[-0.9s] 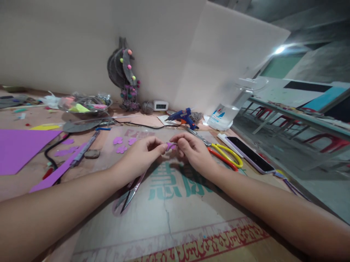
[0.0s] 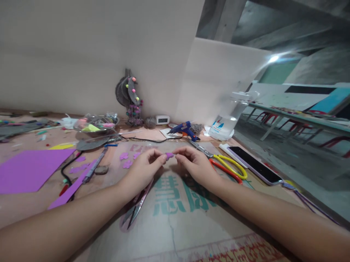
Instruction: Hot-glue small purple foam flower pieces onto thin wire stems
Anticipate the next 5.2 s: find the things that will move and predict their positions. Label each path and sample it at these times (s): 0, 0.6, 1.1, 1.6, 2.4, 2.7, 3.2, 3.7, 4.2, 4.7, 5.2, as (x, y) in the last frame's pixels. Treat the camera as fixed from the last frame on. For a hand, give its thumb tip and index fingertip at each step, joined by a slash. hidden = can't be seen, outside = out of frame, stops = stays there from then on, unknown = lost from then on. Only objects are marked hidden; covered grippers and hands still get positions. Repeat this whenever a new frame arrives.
purple foam flower on thin wire stem: (170, 155) (171, 156) (172, 158) (170, 155) (169, 153) (170, 153) (169, 152) (168, 152) (166, 151) stops
blue hot glue gun: (183, 129) (183, 129) (183, 129) (183, 129) (183, 129) (183, 128) (186, 123) (200, 129) (204, 150) (198, 158) (196, 159)
right hand: (176, 156)/(173, 155) (181, 149)/(175, 151) (174, 157)/(174, 162) (173, 158)/(174, 162) (192, 137)/(192, 131) (189, 136)/(188, 132) (185, 130)/(187, 131) (191, 136)/(189, 138) (194, 155)/(191, 156) (188, 163)/(194, 164) (188, 166)/(193, 166)

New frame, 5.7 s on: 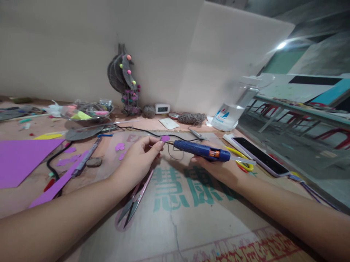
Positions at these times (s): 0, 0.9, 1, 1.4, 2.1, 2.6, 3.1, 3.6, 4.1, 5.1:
blue hot glue gun: (201, 150) (201, 149) (201, 149) (202, 149) (201, 149) (201, 149) (202, 148) (202, 147) (202, 140) (180, 115)
right hand: (191, 157)/(196, 157) (191, 155)/(196, 156) (191, 155)/(196, 156) (193, 154)/(196, 155) (192, 154)/(196, 156) (192, 154)/(195, 155) (192, 153)/(196, 154) (193, 152)/(197, 154) (194, 144)/(195, 149) (182, 120)/(184, 122)

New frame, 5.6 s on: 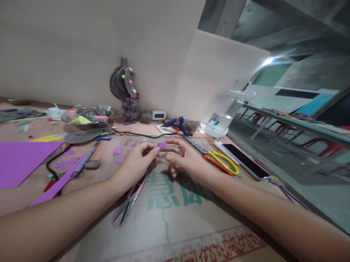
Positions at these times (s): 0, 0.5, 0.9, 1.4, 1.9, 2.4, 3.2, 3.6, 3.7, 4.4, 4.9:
purple foam flower on thin wire stem: (162, 146) (165, 149) (166, 151) (164, 148) (165, 149) (163, 149) (166, 153) (164, 149) (164, 149) (168, 155) (167, 158)
left hand: (162, 148)/(160, 153) (163, 151)/(162, 157) (164, 153)/(163, 159) (163, 150)/(161, 158) (166, 154)/(163, 157) (166, 154)/(162, 160) (165, 157)/(164, 160) (164, 153)/(163, 156) (163, 152)/(162, 156) (163, 159)/(169, 148) (166, 153)/(164, 160)
right hand: (165, 155)/(167, 143) (173, 149)/(172, 151) (174, 149)/(172, 150) (179, 143)/(180, 149) (168, 153)/(165, 156) (167, 154)/(164, 152) (173, 148)/(170, 153) (171, 151)/(169, 151) (170, 152)/(168, 152) (173, 153)/(173, 157) (171, 155)/(171, 159)

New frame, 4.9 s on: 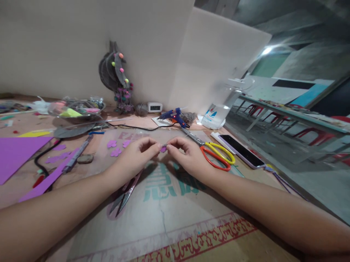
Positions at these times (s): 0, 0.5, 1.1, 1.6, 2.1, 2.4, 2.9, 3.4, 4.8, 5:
left hand: (162, 144)/(160, 151) (156, 136)/(161, 143) (163, 145)/(163, 151) (161, 140)/(161, 143) (161, 144)/(161, 149) (162, 142)/(163, 145) (162, 146)/(164, 149) (145, 130)/(146, 137) (156, 141)/(156, 137) (158, 142)/(156, 142)
right hand: (167, 146)/(167, 150) (168, 145)/(167, 149) (172, 141)/(171, 144) (170, 143)/(169, 147) (168, 144)/(167, 148) (168, 145)/(167, 149) (166, 146)/(166, 151) (168, 144)/(168, 149) (170, 142)/(170, 147) (170, 141)/(170, 147)

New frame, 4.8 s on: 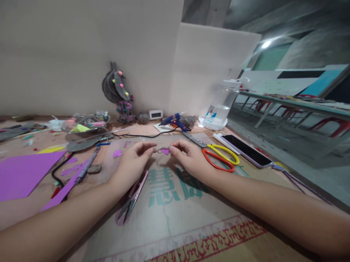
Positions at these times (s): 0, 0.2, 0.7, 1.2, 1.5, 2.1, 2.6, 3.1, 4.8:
left hand: (157, 148)/(157, 145) (158, 149)/(157, 149) (156, 146)/(159, 145) (165, 154)/(165, 158) (164, 152)/(165, 157) (154, 158)/(163, 146) (164, 156)/(165, 157) (162, 153)/(167, 156) (160, 150)/(160, 156)
right hand: (170, 148)/(170, 153) (170, 148)/(170, 153) (170, 148)/(170, 153) (172, 145)/(170, 152) (168, 148)/(165, 150) (169, 147)/(167, 151) (168, 150)/(165, 153) (167, 150)/(167, 154) (201, 153)/(199, 160)

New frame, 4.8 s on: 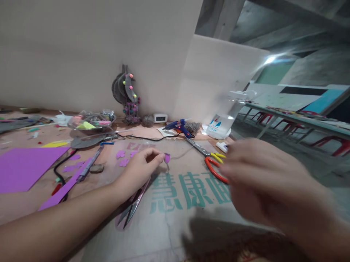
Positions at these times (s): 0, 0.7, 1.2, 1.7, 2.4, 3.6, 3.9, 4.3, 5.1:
purple foam flower on thin wire stem: (167, 158) (167, 158) (166, 156) (161, 151) stops
blue hot glue gun: (178, 125) (176, 126) (196, 120) (201, 156) (195, 164) stops
left hand: (165, 154)/(165, 160) (165, 153)/(165, 159) (163, 152)/(164, 157) (159, 147)/(159, 154) stops
right hand: (212, 162)/(209, 169) (178, 132)/(180, 127) (189, 129)/(186, 130) (192, 162)/(191, 162) (186, 171)/(191, 168) (185, 173)/(192, 171) (185, 172)/(190, 170) (185, 172)/(192, 170) (186, 170)/(194, 171)

